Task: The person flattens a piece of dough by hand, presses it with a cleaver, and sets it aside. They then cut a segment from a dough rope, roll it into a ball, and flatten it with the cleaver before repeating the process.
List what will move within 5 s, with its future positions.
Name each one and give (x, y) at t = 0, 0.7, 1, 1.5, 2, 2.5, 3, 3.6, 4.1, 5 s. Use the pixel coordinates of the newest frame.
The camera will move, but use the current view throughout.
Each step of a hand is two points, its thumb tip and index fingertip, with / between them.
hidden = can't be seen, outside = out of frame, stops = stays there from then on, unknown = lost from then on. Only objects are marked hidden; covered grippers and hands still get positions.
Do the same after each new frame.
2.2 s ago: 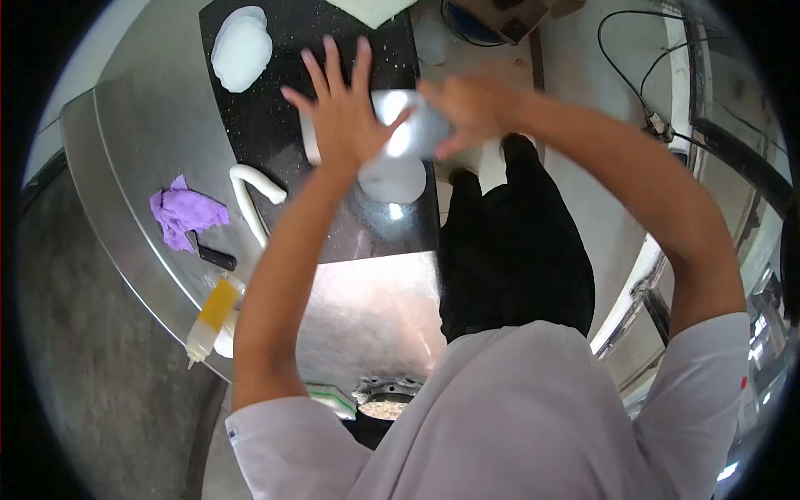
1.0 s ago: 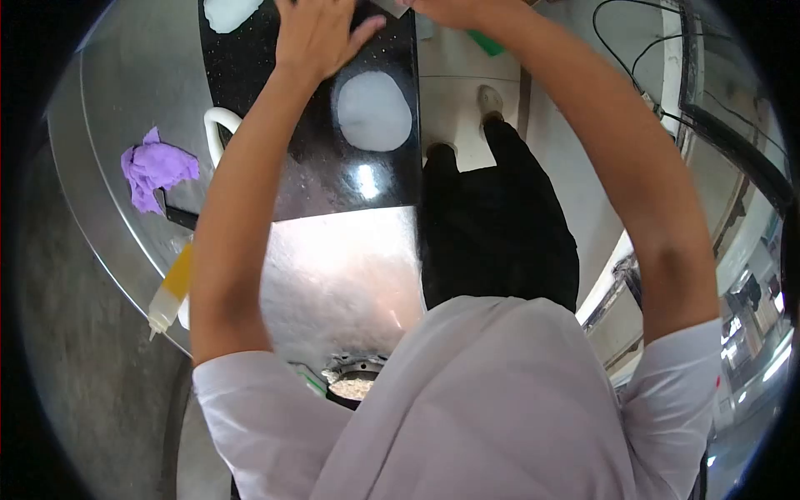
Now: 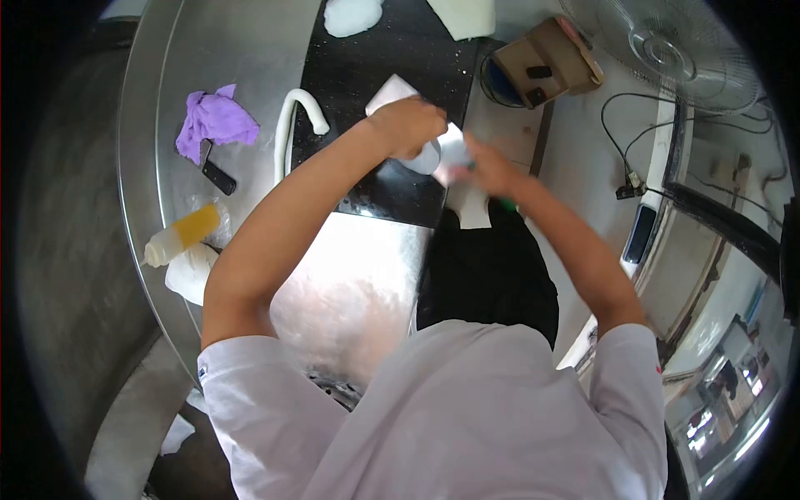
green-handled cleaver: (440, 140) (443, 153) (436, 114) (433, 87) (393, 49) (337, 83) (369, 91) (482, 116) (525, 25) (510, 60)
dough rope: (284, 121) (284, 121) (284, 121) (284, 121) (284, 121) (279, 140) (283, 131) stops
round dough wrapper: (421, 155) (346, 100) (361, 15) (351, 9) hidden hidden hidden hidden hidden hidden
white dough piece: hidden hidden hidden hidden hidden (313, 125) (334, 158) (416, 163) (419, 160) (424, 156)
left hand: (412, 140)/(425, 134) (344, 110)/(337, 91) (356, 23)/(343, 11) (323, 3)/outside (303, 130)/(291, 113) (314, 129)/(302, 123) (334, 158)/(323, 156) (405, 158)/(387, 128) (452, 118)/(409, 85) (442, 103)/(411, 76)
right hand: (451, 164)/(456, 136) (487, 172)/(488, 152) (486, 121)/(479, 104) (482, 89)/(481, 74) (443, 47)/(439, 36) (385, 62)/(369, 51) (414, 99)/(408, 79) (503, 158)/(510, 149) (532, 65)/(526, 62) (516, 85)/(524, 107)

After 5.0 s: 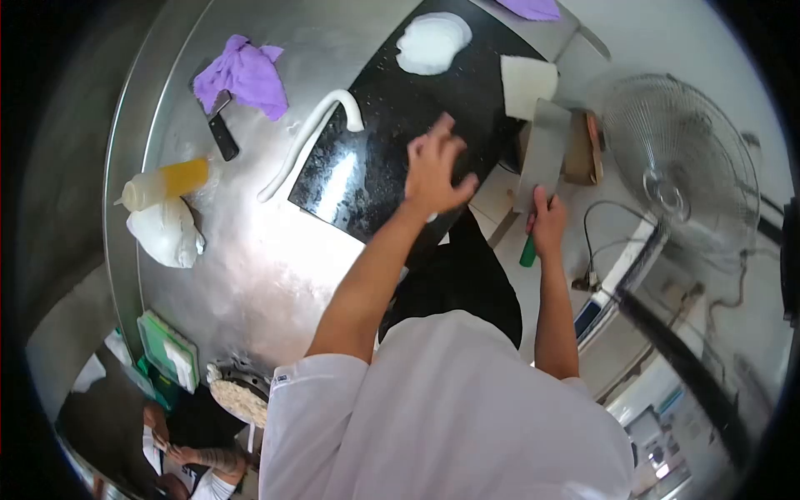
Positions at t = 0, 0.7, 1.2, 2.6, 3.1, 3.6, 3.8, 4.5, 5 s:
green-handled cleaver: (544, 157) (436, 227) (437, 208) (455, 175) (460, 172) (456, 191) (469, 170) (446, 193) (458, 167)
left hand: (472, 172)/(459, 137) (454, 207)/(442, 153) (458, 203)/(474, 143) (480, 173)/(480, 116) (484, 169)/(486, 112) (481, 193)/(492, 137) (496, 171)/(497, 111) (461, 205)/(488, 153) (471, 184)/(504, 131)
right hand: (539, 182)/(535, 201) (446, 249)/(457, 228) (438, 243)/(463, 215) (471, 214)/(488, 175) (477, 210)/(491, 171) (469, 230)/(485, 193) (488, 204)/(503, 167) (457, 231)/(477, 199) (461, 215)/(482, 179)

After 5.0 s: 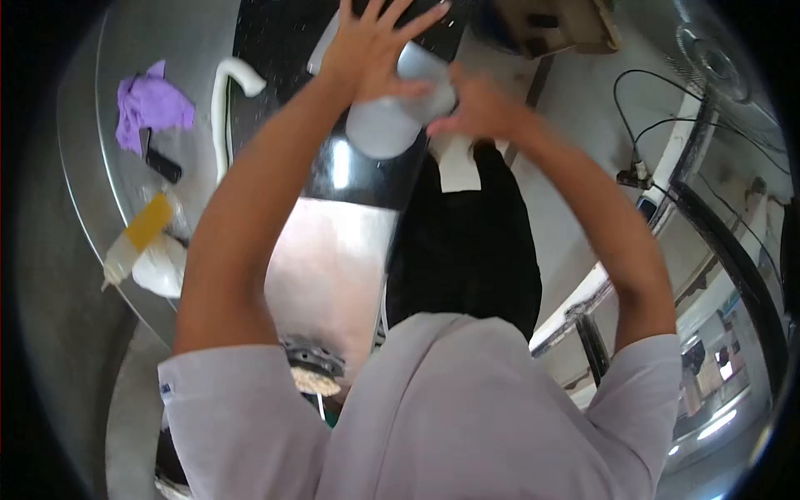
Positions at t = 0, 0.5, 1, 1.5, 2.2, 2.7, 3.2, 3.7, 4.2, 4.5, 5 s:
green-handled cleaver: (402, 70) (423, 20) (421, 101) (395, 206) (407, 119) (404, 58) (410, 46) (411, 34) stops
white dough piece: (381, 126) (381, 126) (373, 146) (366, 133) outside outside hidden hidden hidden hidden hidden
left hand: (429, 85)/(443, 1) (429, 19)/outside (388, 104)/(416, 91) (349, 117)/(347, 104) outside unknown
right hand: (434, 128)/(450, 72) (432, 46)/(460, 14) (433, 147)/(440, 116) (426, 246)/(438, 216) (460, 141)/(465, 114) (467, 67)/(472, 44) (467, 43)/(469, 29) (459, 30)/(464, 27) (454, 27)/(456, 26) (452, 29)/(456, 25) (457, 35)/(458, 31)

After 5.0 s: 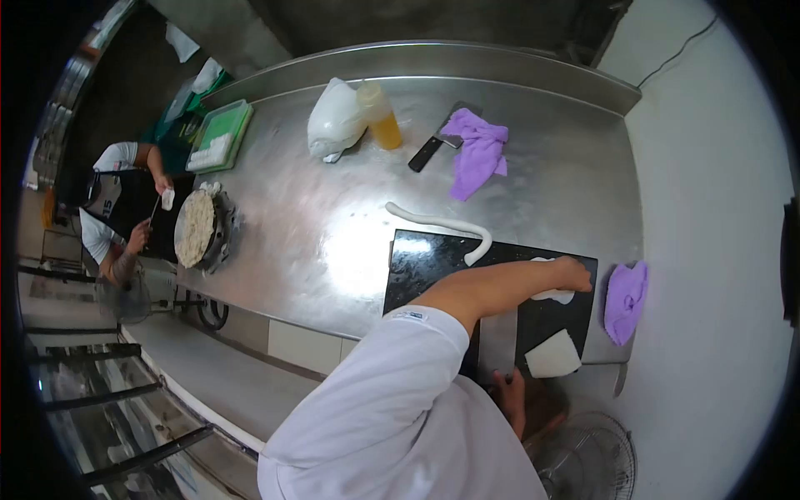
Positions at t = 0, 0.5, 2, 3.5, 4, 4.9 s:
green-handled cleaver: (498, 345) (497, 344) (474, 334) (457, 284) (449, 286) (464, 404)
stack of dough wrappers: (554, 286) (482, 262) hidden hidden hidden hidden
white dough piece: hidden hidden hidden (432, 264) (435, 263) (434, 338)
left hand: (573, 283)/(576, 283) (477, 261)/(481, 254) (226, 201)/(210, 209) (429, 263)/(433, 257) (433, 263)/(435, 257) (438, 331)/(468, 320)
right hand: (496, 369)/(497, 367) (492, 362)/(498, 359) (458, 348)/(462, 352) (468, 321)/(477, 321) (440, 319)/(453, 317) (434, 412)/(441, 416)

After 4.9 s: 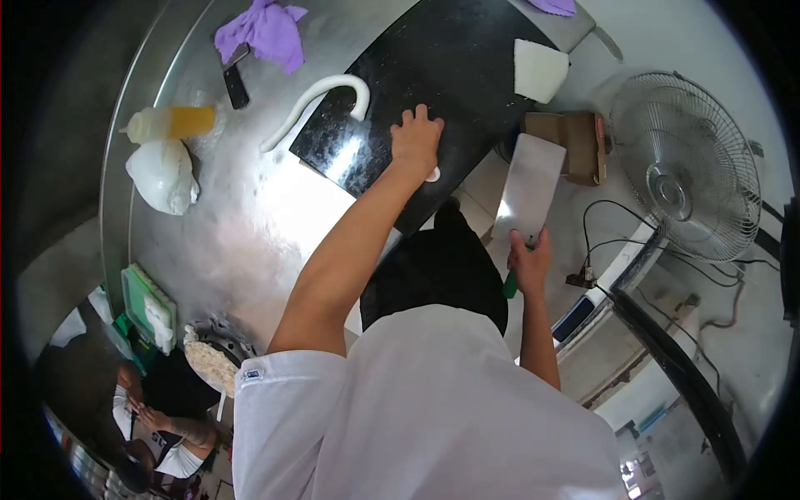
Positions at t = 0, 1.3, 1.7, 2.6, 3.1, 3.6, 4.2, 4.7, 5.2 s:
green-handled cleaver: (529, 191) (563, 122) (534, 215) (436, 164) (436, 168) (440, 174) (464, 159) (469, 139) (475, 135)
white dough piece: (432, 174) hidden hidden hidden hidden hidden (469, 164) stops
left hand: (427, 164)/(435, 124) (490, 167)/(484, 121) (482, 130)/(469, 94) (464, 172)/(481, 117) (458, 185)/(493, 135) (469, 189)/(504, 140) (491, 163)/(504, 114) (494, 137)/(500, 83) (499, 130)/(497, 70)
right hand: (517, 227)/(525, 224) (555, 145)/(550, 156) (520, 234)/(520, 245) (439, 210)/(469, 187) (434, 211)/(464, 191) (436, 216)/(469, 198) (473, 200)/(498, 174) (482, 179)/(502, 147) (493, 172)/(512, 139)

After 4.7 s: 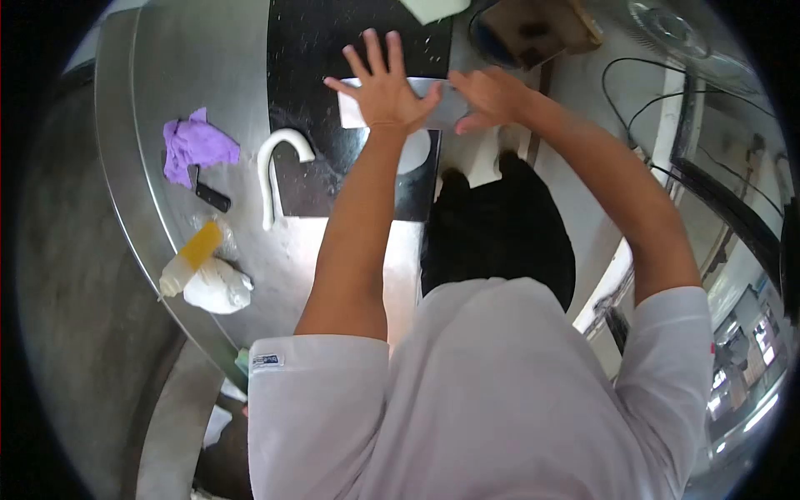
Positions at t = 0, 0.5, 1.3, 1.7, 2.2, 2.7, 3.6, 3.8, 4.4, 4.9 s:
green-handled cleaver: (412, 104) (415, 97) (414, 105) (409, 102) (403, 40) (417, 186) (410, 127) (408, 107) (347, 76) (320, 152)
dough rope: (266, 150) (266, 150) (266, 150) (266, 150) (266, 150) (266, 150) (266, 150) (266, 150) (266, 167) (270, 180)
white dough piece: (412, 150) (412, 150) (412, 150) (412, 150) (412, 150) (395, 164) outside (295, 13) stops
left hand: (437, 83)/(394, 32) (437, 72)/(381, 23) (437, 85)/(402, 27) (441, 102)/(441, 39) (400, 116)/(434, 89) (385, 132)/(399, 129) outside (269, 37)/(252, 45) (312, 167)/(299, 166) (343, 209)/(331, 210)
right hand: (454, 132)/(456, 84) (460, 119)/(456, 71) (448, 142)/(451, 94) (437, 149)/(453, 105) (428, 79)/(436, 60) (446, 212)/(452, 193) (456, 136)/(465, 114) (455, 109)/(462, 86) (388, 68)/(380, 56) (360, 131)/(349, 113)

